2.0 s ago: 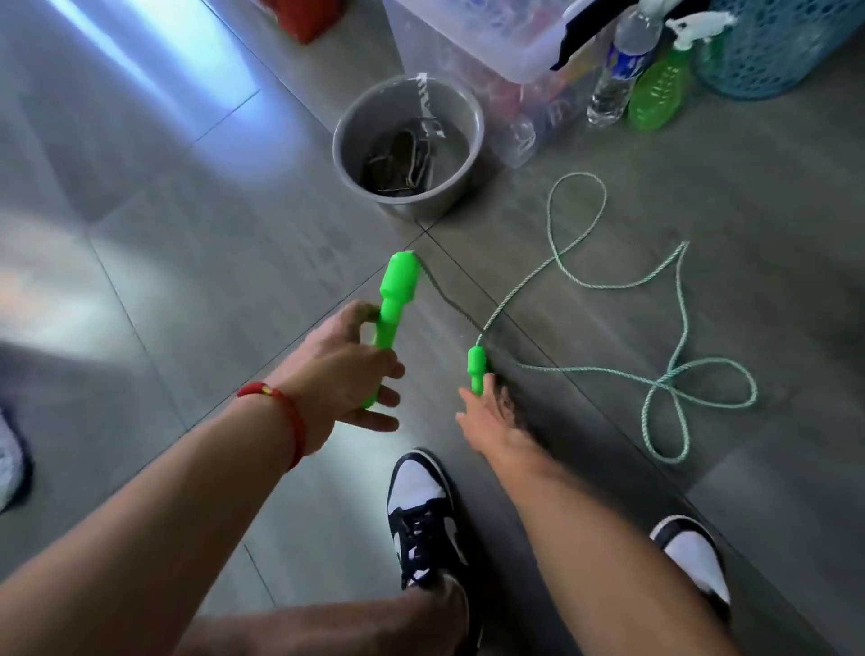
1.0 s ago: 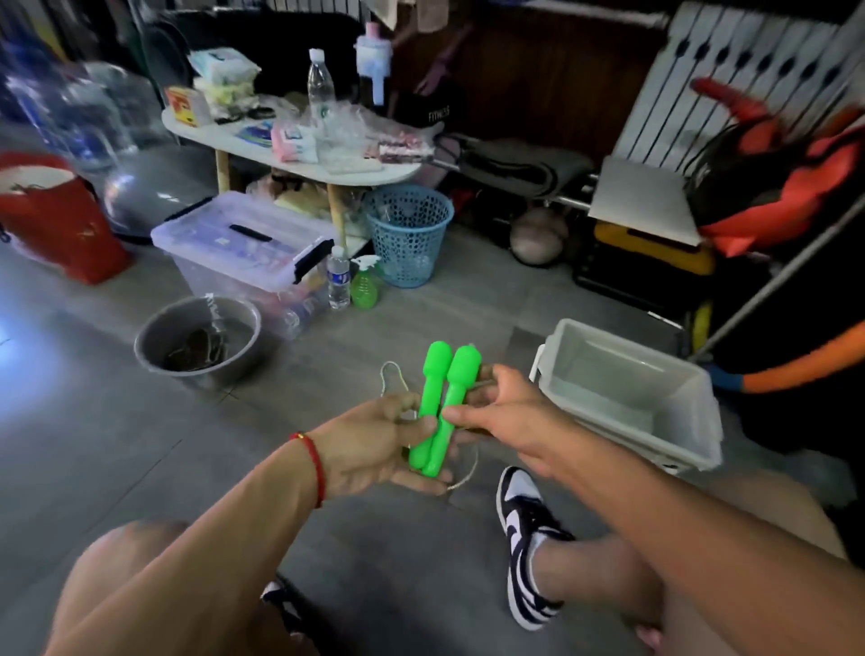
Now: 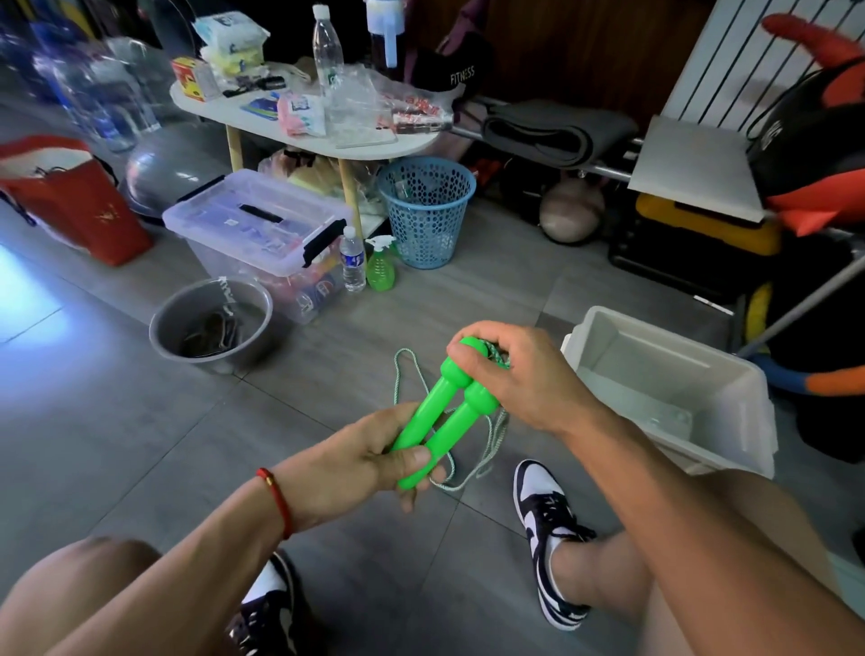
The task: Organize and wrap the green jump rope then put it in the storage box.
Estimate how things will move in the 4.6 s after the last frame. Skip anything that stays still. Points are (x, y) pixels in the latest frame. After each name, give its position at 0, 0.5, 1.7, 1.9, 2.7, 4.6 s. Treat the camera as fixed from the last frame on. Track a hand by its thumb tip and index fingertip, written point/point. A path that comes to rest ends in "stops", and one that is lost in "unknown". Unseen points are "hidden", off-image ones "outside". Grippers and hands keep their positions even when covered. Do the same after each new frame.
green jump rope: (449, 411) (395, 357) (357, 380) (422, 505) (381, 500) (461, 648)
left hand: (432, 449)/(447, 439) (410, 392)/(417, 382) (361, 410)/(371, 390) (396, 532)/(419, 516) (360, 525)/(360, 495) (424, 636)/(422, 630)
right hand: (452, 345)/(453, 355) (433, 377)/(433, 407) (476, 435)/(491, 427) (466, 517)/(477, 503) (419, 584)/(429, 623) (427, 582)/(434, 580)

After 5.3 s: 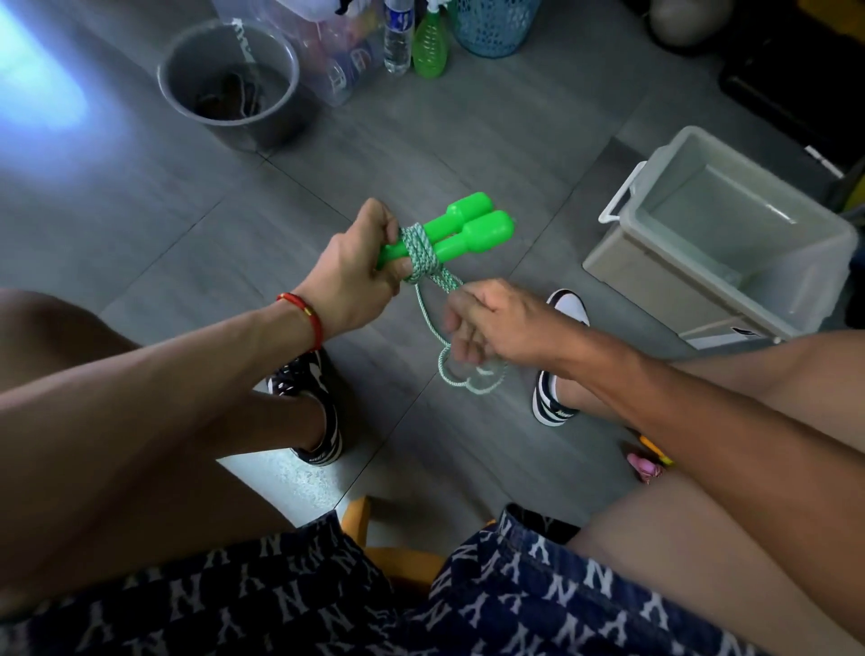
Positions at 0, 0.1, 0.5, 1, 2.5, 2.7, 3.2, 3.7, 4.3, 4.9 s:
green jump rope: (432, 246) (430, 249) (425, 226) (494, 213) (475, 335) (464, 339) (455, 288) (423, 248) (404, 230) (463, 248)
left hand: (403, 266)/(392, 239) (402, 262)/(391, 232) (399, 241)/(402, 209) (427, 245)/(456, 200) (472, 341)/(456, 314) (470, 351)/(465, 318) (463, 320)/(476, 272) (433, 245)/(433, 259) (415, 240)/(399, 229) (473, 277)/(462, 230)
right hand: (451, 298)/(451, 330) (462, 290)/(453, 323) (466, 263)/(453, 284) (484, 195)/(477, 248) (452, 311)/(466, 287) (461, 311)/(474, 301) (492, 293)/(492, 302) (468, 264)/(457, 293) (461, 268)/(443, 293) (470, 218)/(485, 269)

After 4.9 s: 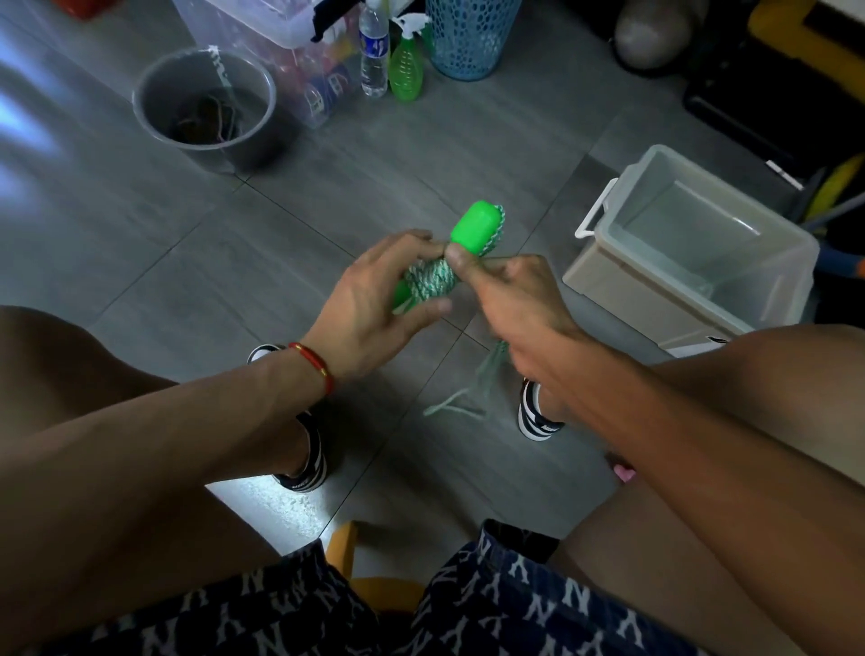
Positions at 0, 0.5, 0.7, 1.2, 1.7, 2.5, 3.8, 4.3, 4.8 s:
green jump rope: (439, 271) (413, 248) (420, 242) (426, 256) (411, 257) (415, 261) (396, 250) (411, 297) (446, 350)
left hand: (450, 300)/(438, 253) (425, 266)/(396, 260) (432, 262)/(403, 238) (433, 267)/(434, 266) (415, 275)/(384, 257) (435, 289)/(405, 298) (407, 277)/(382, 262) (398, 320)/(401, 290) (423, 367)/(435, 314)
right hand: (445, 241)/(462, 290) (442, 275)/(427, 299) (435, 256)/(430, 288) (438, 243)/(457, 296) (431, 289)/(418, 309) (435, 257)/(449, 309) (427, 282)/(411, 305) (425, 306)/(447, 309) (443, 320)/(444, 304)

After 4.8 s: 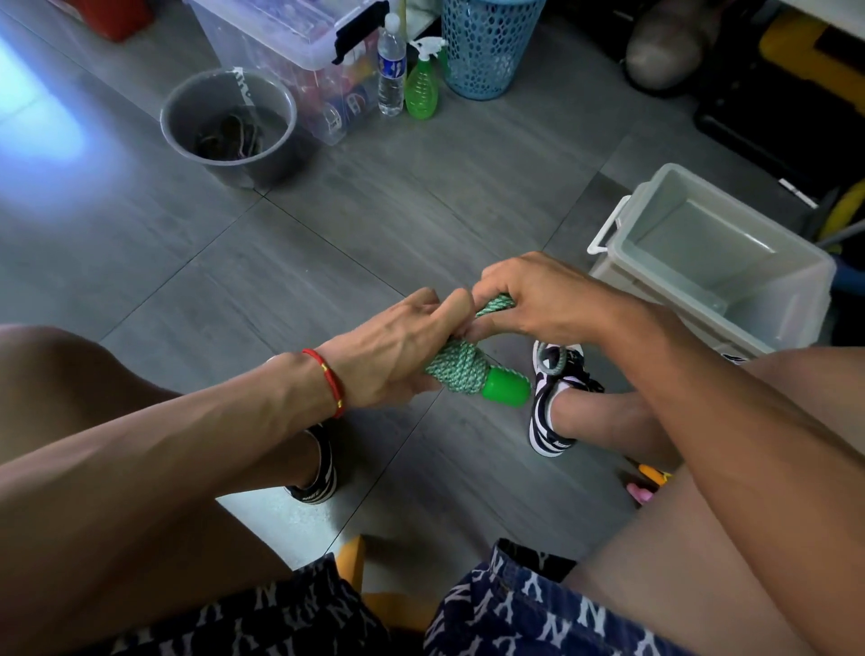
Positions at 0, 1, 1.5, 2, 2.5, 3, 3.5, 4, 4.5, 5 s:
green jump rope: (462, 365) (425, 257) (451, 242) (432, 237) (447, 309) (438, 318) (449, 324) (454, 282) (416, 277) (424, 282)
left hand: (438, 381)/(451, 329) (421, 274)/(377, 256) (464, 287)/(429, 237) (423, 260)/(404, 224) (431, 320)/(449, 273) (442, 326)/(435, 297) (443, 343)/(452, 290) (443, 302)/(401, 226) (428, 262)/(431, 266) (426, 260)/(435, 250)
right hand: (459, 335)/(460, 319) (449, 315)/(455, 349) (449, 255)/(463, 301) (437, 271)/(448, 301) (460, 262)/(456, 280) (438, 281)/(434, 288) (458, 276)/(464, 281) (476, 246)/(481, 257) (436, 272)/(442, 264) (446, 251)/(460, 263)

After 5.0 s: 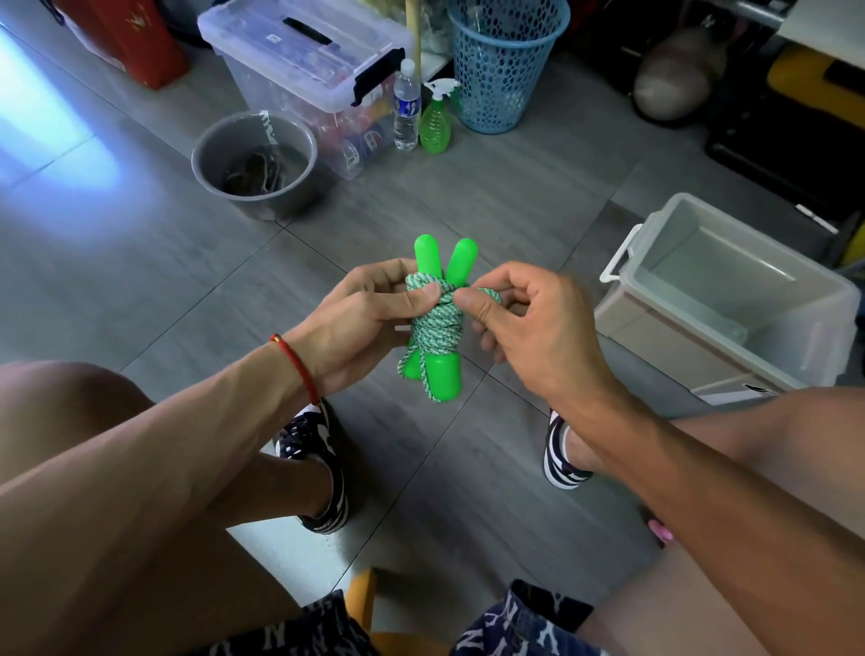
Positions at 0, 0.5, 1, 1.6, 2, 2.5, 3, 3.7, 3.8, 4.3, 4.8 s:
green jump rope: (435, 318) (427, 322) (428, 327) (423, 338) (424, 337) (428, 346) (430, 339) (430, 345) (427, 342) (431, 327) (429, 313)
left hand: (437, 297)/(446, 286) (452, 293)/(451, 291) (450, 298)/(455, 293) (437, 307)/(452, 293) (431, 310)/(445, 295) (439, 323)/(457, 274) (443, 310)/(443, 300) (451, 323)/(437, 300) (449, 324)/(429, 294) (453, 342)/(431, 280) (451, 326)/(425, 289)
right hand: (456, 289)/(470, 300) (477, 289)/(465, 287) (454, 309)/(456, 300) (440, 315)/(455, 316) (454, 335)/(448, 321) (452, 336)/(467, 336) (453, 327)/(466, 316) (457, 327)/(456, 311) (465, 321)/(459, 319) (465, 309)/(480, 313) (473, 307)/(490, 331)

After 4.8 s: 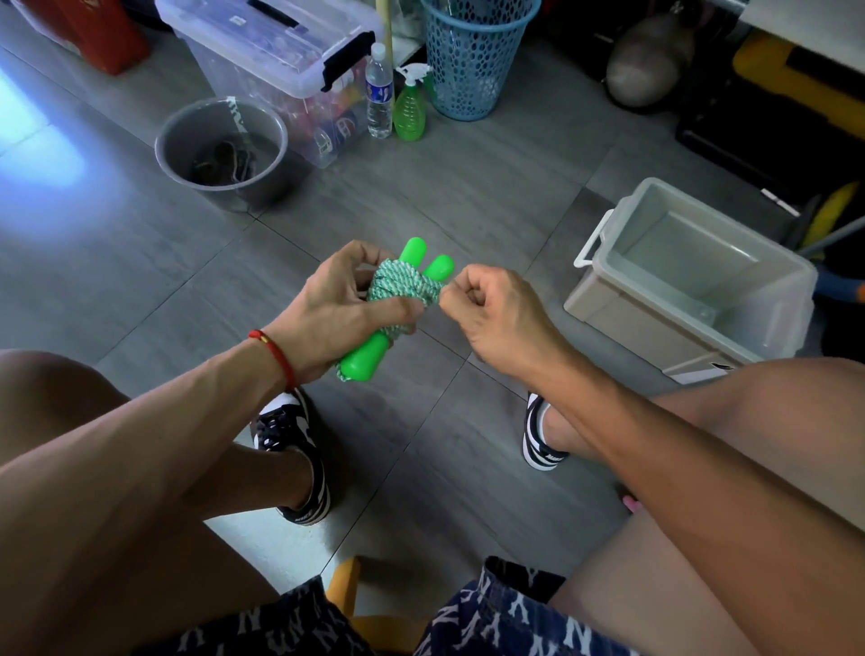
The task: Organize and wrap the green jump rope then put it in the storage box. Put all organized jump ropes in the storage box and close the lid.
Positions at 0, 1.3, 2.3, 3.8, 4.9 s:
green jump rope: (397, 298) (726, 192) (649, 263) (681, 287) hidden
bunch of pink and orange wrapped jump ropes: (631, 503) hidden hidden (674, 513) (763, 304)
left hand: (420, 310)/(395, 275) (687, 247)/(727, 139) (631, 252)/(640, 213) (705, 503)/(732, 488) (757, 298)/(764, 273)
right hand: (443, 291)/(460, 314) (696, 177)/(704, 132) (637, 254)/(652, 259) (688, 497)/(713, 530) (801, 301)/(818, 298)

